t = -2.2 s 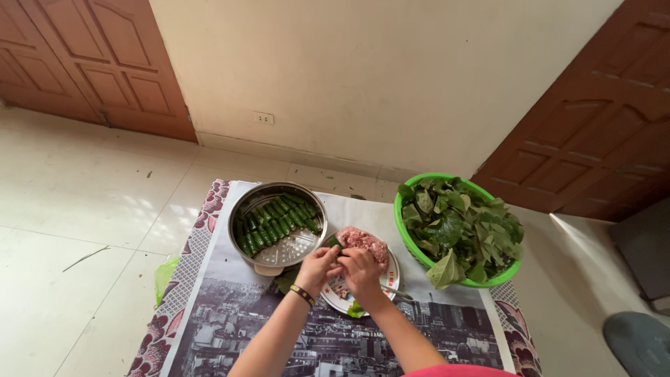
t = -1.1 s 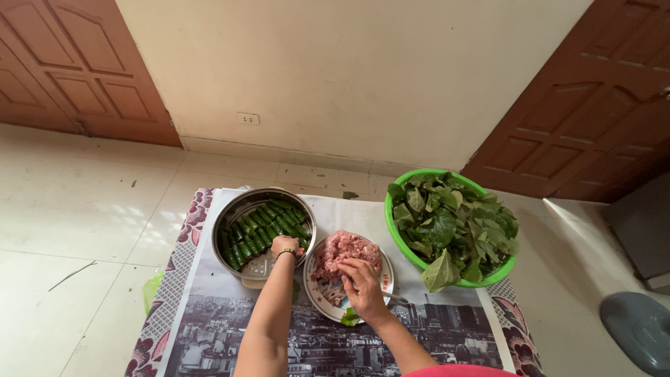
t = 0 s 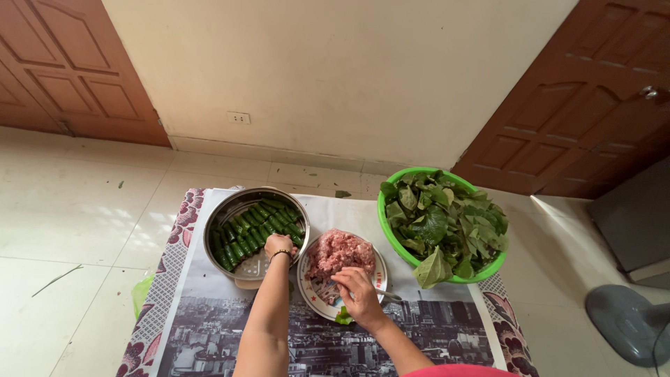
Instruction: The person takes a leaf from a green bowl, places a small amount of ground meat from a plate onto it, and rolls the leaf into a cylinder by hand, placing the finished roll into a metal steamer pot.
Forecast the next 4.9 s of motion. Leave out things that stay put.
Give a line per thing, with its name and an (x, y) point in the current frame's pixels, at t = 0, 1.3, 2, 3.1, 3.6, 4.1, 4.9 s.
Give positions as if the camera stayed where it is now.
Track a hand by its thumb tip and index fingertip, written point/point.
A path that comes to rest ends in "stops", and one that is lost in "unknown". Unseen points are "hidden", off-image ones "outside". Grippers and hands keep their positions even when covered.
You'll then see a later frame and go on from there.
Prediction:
green wrapping leaf: (432, 269) (405, 282) (357, 278) (339, 295) (330, 273) (342, 272) (326, 286)
green wrapping leaf: hidden hidden hidden hidden (445, 237) (444, 258) (444, 258)
left hand: (288, 235)/(289, 240) (405, 288)/(396, 275) (368, 293)/(355, 272) (343, 273)/(347, 269) (330, 262)/(330, 260) (343, 265)/(340, 260) (326, 268)/(327, 259)
right hand: (339, 286)/(333, 278) (401, 272)/(405, 271) (365, 268)/(365, 258) (349, 283)/(355, 281) (442, 232)/(450, 233) (373, 258)/(375, 241) (351, 273)/(340, 258)

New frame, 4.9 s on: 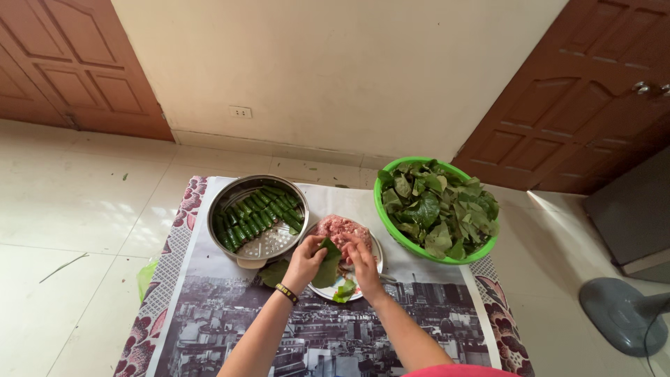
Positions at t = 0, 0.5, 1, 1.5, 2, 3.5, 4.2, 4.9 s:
green wrapping leaf: (327, 265) (312, 269) (305, 289) (305, 290) (305, 289) (306, 285) (325, 274) (327, 268)
metal spoon: (383, 279) (370, 269) (358, 261) (351, 267) (354, 265) (377, 272) stops
left hand: (327, 249)/(328, 242) (313, 253)/(315, 254) (303, 273)/(304, 275) (303, 274)/(305, 275) (303, 273)/(305, 274) (306, 270)/(306, 272) (323, 257)/(331, 252) (332, 248)/(334, 247)
right hand: (350, 253)/(340, 239) (356, 261)/(357, 250) (376, 278)/(364, 260) (368, 279)/(357, 264) (369, 280)/(359, 266) (328, 277)/(327, 275) (328, 261)/(324, 244) (336, 253)/(332, 237)

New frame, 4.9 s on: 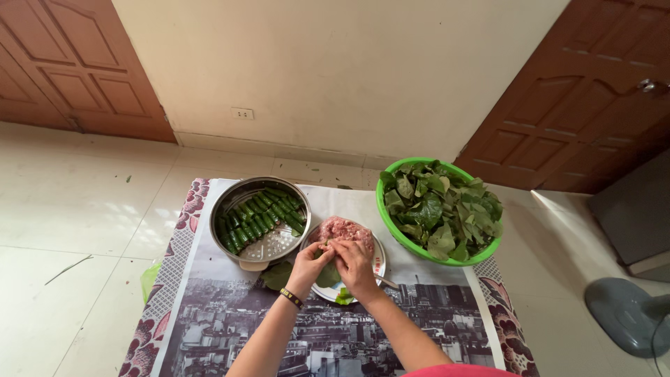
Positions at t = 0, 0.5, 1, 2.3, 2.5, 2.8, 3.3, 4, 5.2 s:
green wrapping leaf: (328, 270) (327, 269) (327, 268) (328, 272) (330, 271) (329, 272) (331, 269) (329, 270) (335, 243)
right hand: (336, 256)/(332, 240) (338, 255)/(341, 251) (353, 244)/(351, 235) (330, 261)/(336, 238) (336, 254)/(336, 241) (339, 254)/(336, 244) (343, 248)/(345, 248) (341, 254)/(331, 245) (346, 248)/(342, 250)

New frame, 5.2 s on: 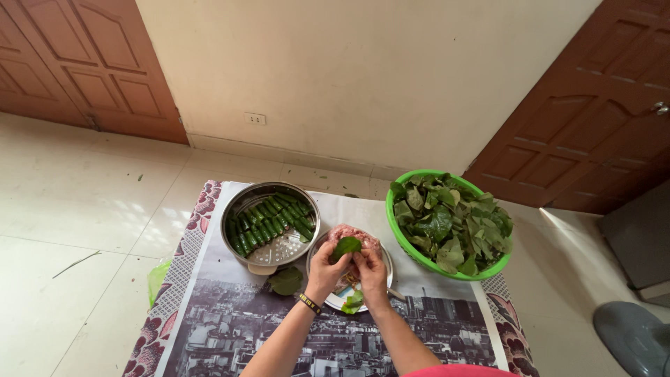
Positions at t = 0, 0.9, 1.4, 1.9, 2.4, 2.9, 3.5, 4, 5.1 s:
green wrapping leaf: (345, 248) (341, 252) (338, 247) (337, 248) (331, 252) (309, 238) (288, 226) hidden (297, 232)
green wrapping leaf: (450, 253) (450, 253) (450, 253) (450, 253) (450, 253) (450, 253) (450, 253) (450, 253) (392, 266)
left hand: (349, 253)/(346, 250) (347, 255)/(344, 251) (334, 246)/(337, 247) (330, 246)/(335, 250) (325, 253)/(330, 253) (295, 231)/(293, 230) (292, 230)/(290, 227) (303, 234)/(287, 231) (387, 272)/(393, 271)
right hand: (356, 254)/(352, 255) (356, 251)/(353, 250) (344, 258)/(346, 250) (339, 264)/(335, 257) (339, 272)/(331, 262) (344, 265)/(340, 250) (351, 268)/(348, 254) (370, 261)/(366, 252) (389, 295)/(390, 285)

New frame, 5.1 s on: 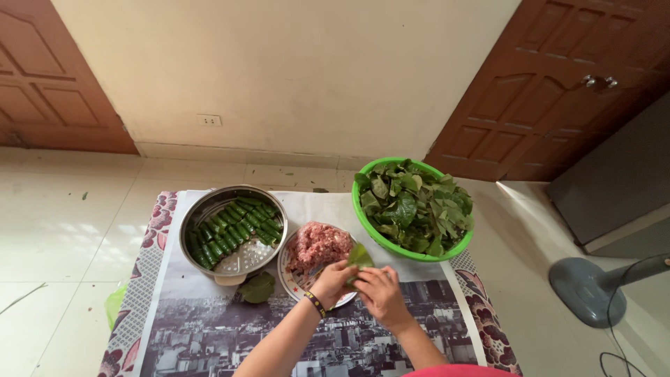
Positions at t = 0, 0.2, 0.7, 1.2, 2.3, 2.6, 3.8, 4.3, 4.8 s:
green wrapping leaf: (359, 259) (344, 275) (313, 285) (305, 262) (274, 292) (277, 290) (300, 286) (306, 283) (308, 278)
metal spoon: hidden hidden hidden hidden (324, 274) (342, 274) (362, 291) stops
left hand: (355, 265)/(361, 263) (340, 273)/(346, 271) (312, 261)/(320, 266) (297, 252)/(302, 250) (268, 279)/(272, 280) (270, 275)/(274, 277) (294, 268)/(298, 265) (302, 267)/(306, 259) (303, 263)/(306, 259)
right hand: (358, 289)/(358, 279) (358, 269)/(359, 252) (332, 266)/(319, 267) (321, 249)/(318, 245) (340, 283)/(329, 275) (354, 282)/(345, 271) (300, 270)/(298, 264) (310, 264)/(307, 257) (316, 262)/(315, 249)

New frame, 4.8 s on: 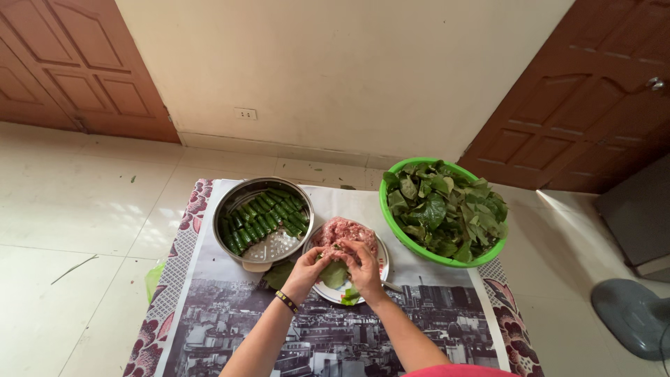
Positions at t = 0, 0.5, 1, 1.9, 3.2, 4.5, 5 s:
green wrapping leaf: (334, 271) (334, 276) (334, 276) (336, 271) (345, 256) (357, 249) (350, 250)
left hand: (329, 257)/(333, 253) (331, 262)/(339, 252) (335, 263)/(339, 256) (335, 259)/(339, 249) (340, 247)/(344, 245) (351, 253)/(345, 252) (347, 251)/(346, 249)
right hand: (343, 256)/(342, 243) (337, 265)/(338, 247) (343, 264)/(341, 249) (343, 260)/(342, 245) (345, 276)/(343, 249) (358, 254)/(354, 252) (354, 253)/(352, 251)

